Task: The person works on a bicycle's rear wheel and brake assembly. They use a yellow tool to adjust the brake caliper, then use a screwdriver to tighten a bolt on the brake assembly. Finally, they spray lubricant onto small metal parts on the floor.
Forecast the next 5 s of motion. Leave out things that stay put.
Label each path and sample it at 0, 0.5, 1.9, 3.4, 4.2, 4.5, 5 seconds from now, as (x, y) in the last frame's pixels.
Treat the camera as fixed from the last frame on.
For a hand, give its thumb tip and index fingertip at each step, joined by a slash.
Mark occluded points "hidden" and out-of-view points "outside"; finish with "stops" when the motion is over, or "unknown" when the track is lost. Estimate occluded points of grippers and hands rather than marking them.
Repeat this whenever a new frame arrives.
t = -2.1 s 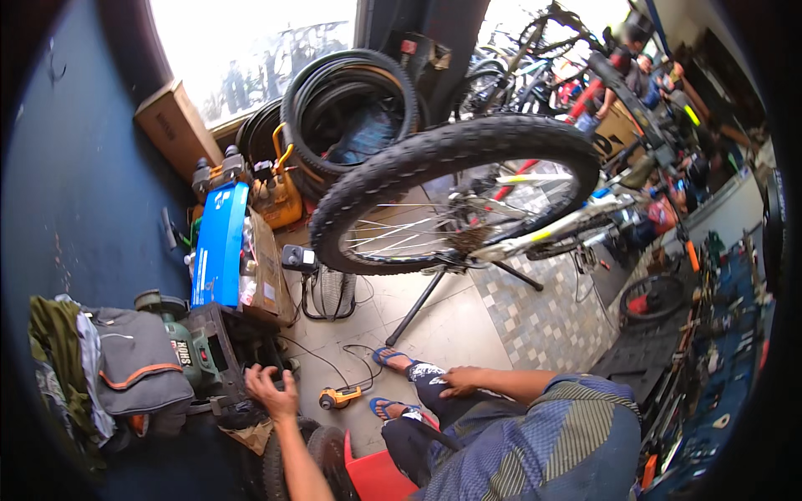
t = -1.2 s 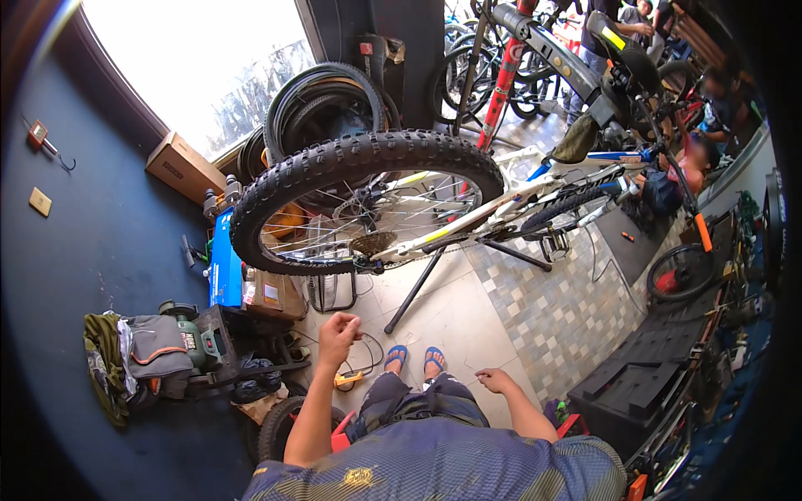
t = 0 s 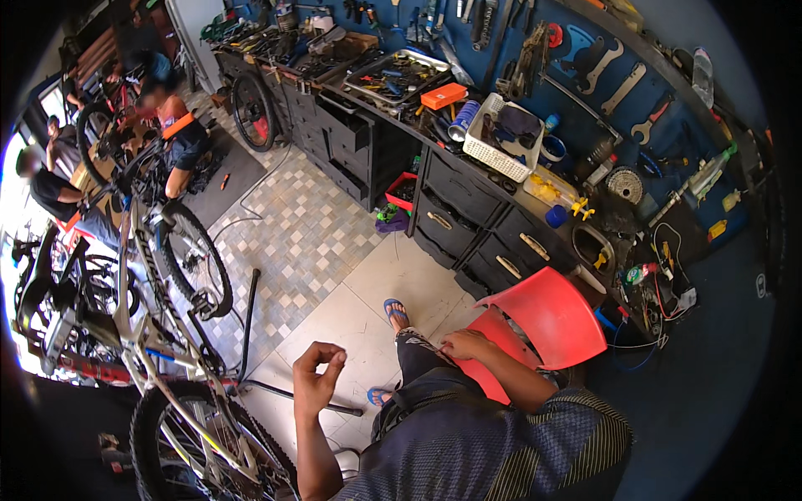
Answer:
yellow-handled pliers: hidden (448, 111) (478, 80) (238, 427) (252, 438) (241, 457) (242, 471)
bicycle rear wheel with fat knobby tire: (213, 457) (213, 457) (213, 457) (227, 488) (222, 497) stops
left hand: (343, 354)/(339, 354) (391, 246)/(386, 241) (362, 215)/(358, 219) outside outside outside (210, 499)/(204, 487)
right hand: (445, 349)/(441, 344) (430, 205)/(428, 201) (482, 77)/(483, 80) (266, 425)/(254, 423) (275, 435)/(276, 434) (265, 459)/(266, 456) (265, 475)/(264, 469)

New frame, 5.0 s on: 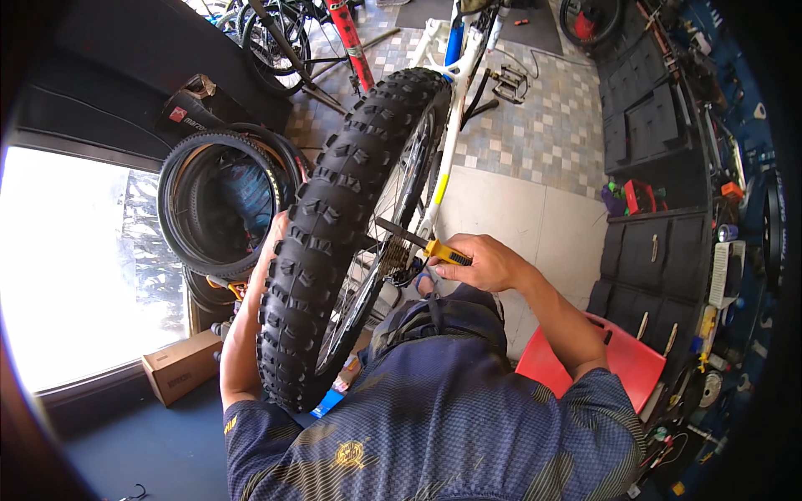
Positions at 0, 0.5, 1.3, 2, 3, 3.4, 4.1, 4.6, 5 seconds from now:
yellow-handled pliers: (426, 245) (419, 256) (416, 262) (422, 268) (422, 280) (420, 276) (394, 276) (399, 255) (400, 253)
bicycle rear wheel with fat knobby tire: (355, 238) (348, 238) stops
left hand: (314, 229)/(317, 211) (295, 239)/(299, 218) (290, 226)/(299, 210) (295, 218)/(302, 201) (302, 216)/(307, 199) (301, 218)/(306, 201) (306, 228)/(309, 211) (311, 225)/(313, 210) (314, 223)/(315, 207)
right hand: (440, 270)/(436, 261) (434, 280)/(428, 270) (428, 288)/(426, 278) (433, 296)/(431, 289) (433, 309)/(434, 301) (432, 304)/(430, 297) (407, 301)/(409, 282) (409, 279)/(415, 261) (408, 283)/(414, 264)

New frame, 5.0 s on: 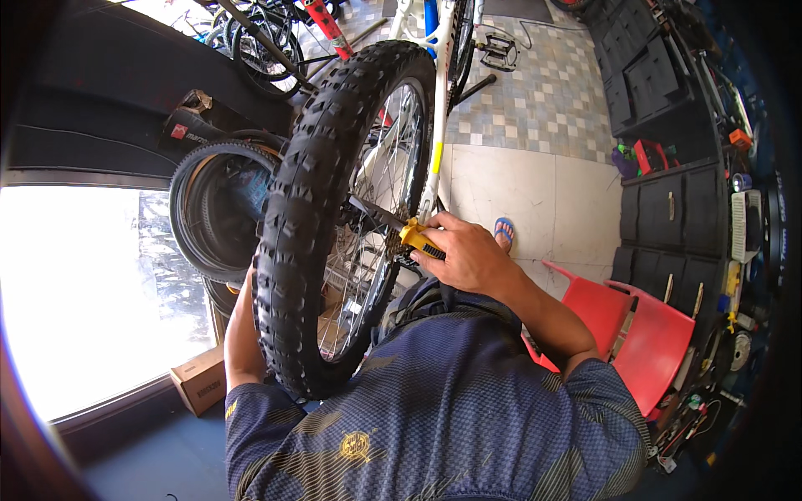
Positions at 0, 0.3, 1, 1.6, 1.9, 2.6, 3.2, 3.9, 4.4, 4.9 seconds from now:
yellow-handled pliers: (405, 229) (403, 228) (427, 232) (447, 216) (452, 217) (443, 217) (433, 221) (418, 206) (417, 198) (426, 197)
bicycle rear wheel with fat knobby tire: (345, 222) (348, 222) (353, 229) (383, 248) (383, 248) (383, 248) (383, 248) (341, 251) (345, 253) (349, 251)
left hand: (317, 210)/(316, 195) (320, 211)/(319, 197) (337, 221)/(334, 206) (359, 203)/(343, 197) (360, 201)/(344, 198) (353, 207)/(350, 202) (353, 206)/(355, 202) (316, 400)/(298, 295) (325, 371)/(303, 270) (322, 368)/(308, 268)
right hand: (416, 258)/(421, 239) (414, 257)/(420, 241) (436, 245)/(424, 250) (495, 230)/(472, 220) (475, 208)/(470, 237) (476, 199)/(462, 233) (451, 211)/(445, 242) (435, 182)/(430, 224) (440, 184)/(438, 207) (454, 194)/(447, 205)

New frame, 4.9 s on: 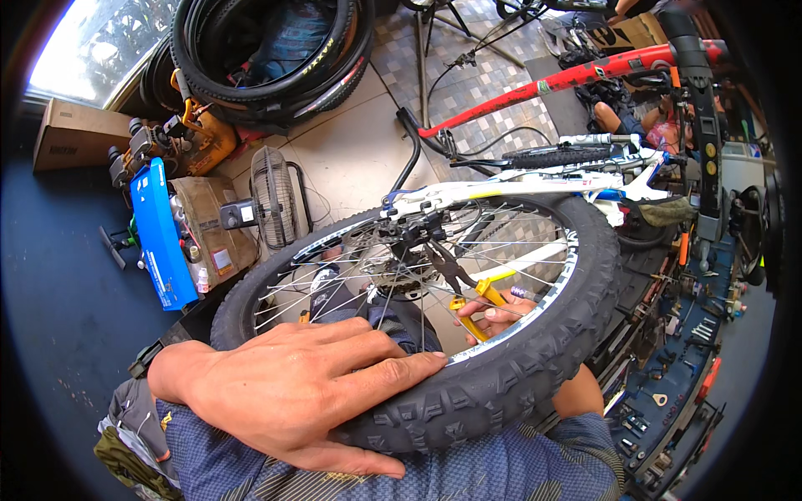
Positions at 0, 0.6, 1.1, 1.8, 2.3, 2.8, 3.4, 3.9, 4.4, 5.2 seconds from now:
yellow-handled pliers: (462, 284) (446, 294) (436, 295) (427, 296) (438, 295) (435, 294) (443, 292) (442, 291) (436, 290) (441, 295)
left hand: (392, 467)/(438, 356) (385, 465)/(435, 359) (359, 462)/(409, 363) (339, 457)/(394, 366) (344, 462)/(400, 366) (343, 460)/(396, 365) (344, 457)/(395, 365) (345, 456)/(397, 362) (363, 300)/(376, 259) (425, 215)/(416, 210)
right hand: (487, 316)/(467, 306) (455, 323)/(440, 327) (437, 319)/(424, 341) (424, 329)/(401, 333) (430, 339)/(405, 329) (445, 328)/(417, 328) (458, 316)/(432, 315) (452, 320)/(429, 322) (439, 321)/(420, 322) (432, 325)/(421, 320)

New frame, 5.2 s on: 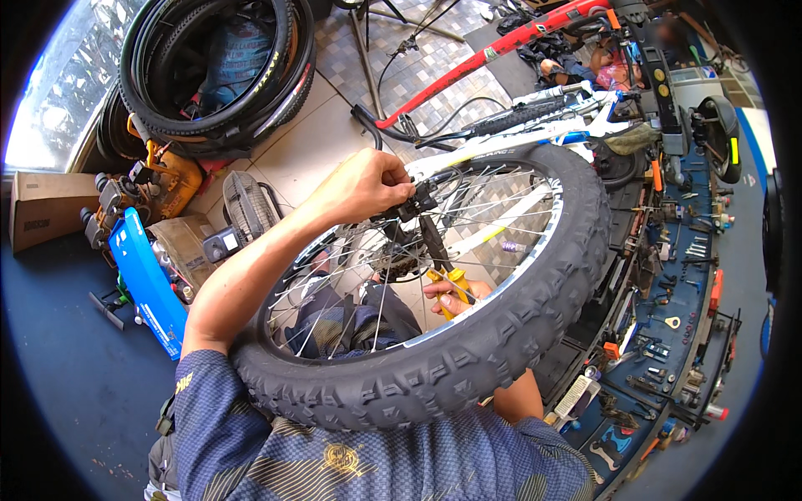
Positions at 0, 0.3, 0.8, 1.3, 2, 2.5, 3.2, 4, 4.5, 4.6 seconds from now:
right hand: (442, 296)/(429, 296) (441, 295)/(429, 294) (443, 290)/(437, 277) (444, 286)/(439, 283) (452, 298)/(434, 299) (461, 293)/(444, 300) (456, 291)/(442, 304) (445, 296)/(436, 311) (437, 309)/(414, 309) (438, 307)/(414, 307)

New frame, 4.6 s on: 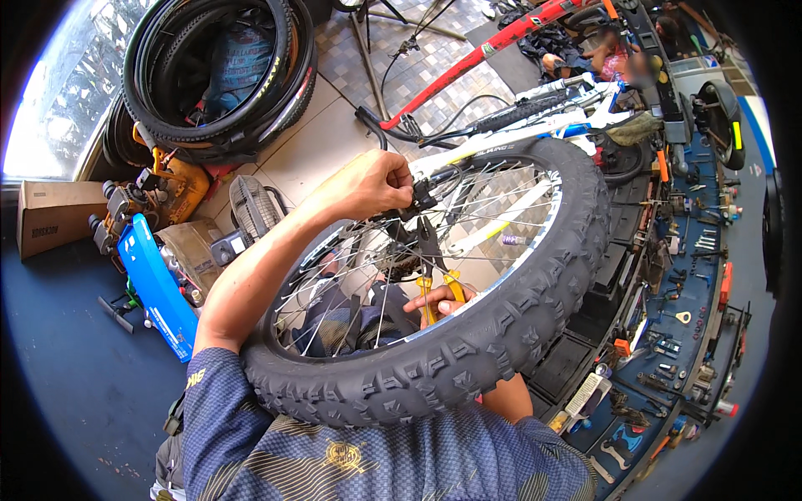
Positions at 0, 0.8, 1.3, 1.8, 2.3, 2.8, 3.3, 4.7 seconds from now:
yellow-handled pliers: (435, 268) (441, 261) (438, 262) (436, 263) (443, 263) (452, 262) (449, 263) (447, 282)
right hand: (441, 304)/(418, 305) (447, 296)/(431, 298) (442, 280)/(436, 300) (435, 286)/(420, 291) (443, 287)/(430, 290) (450, 288)/(448, 298) (443, 288)/(450, 301) (441, 315)/(442, 309)

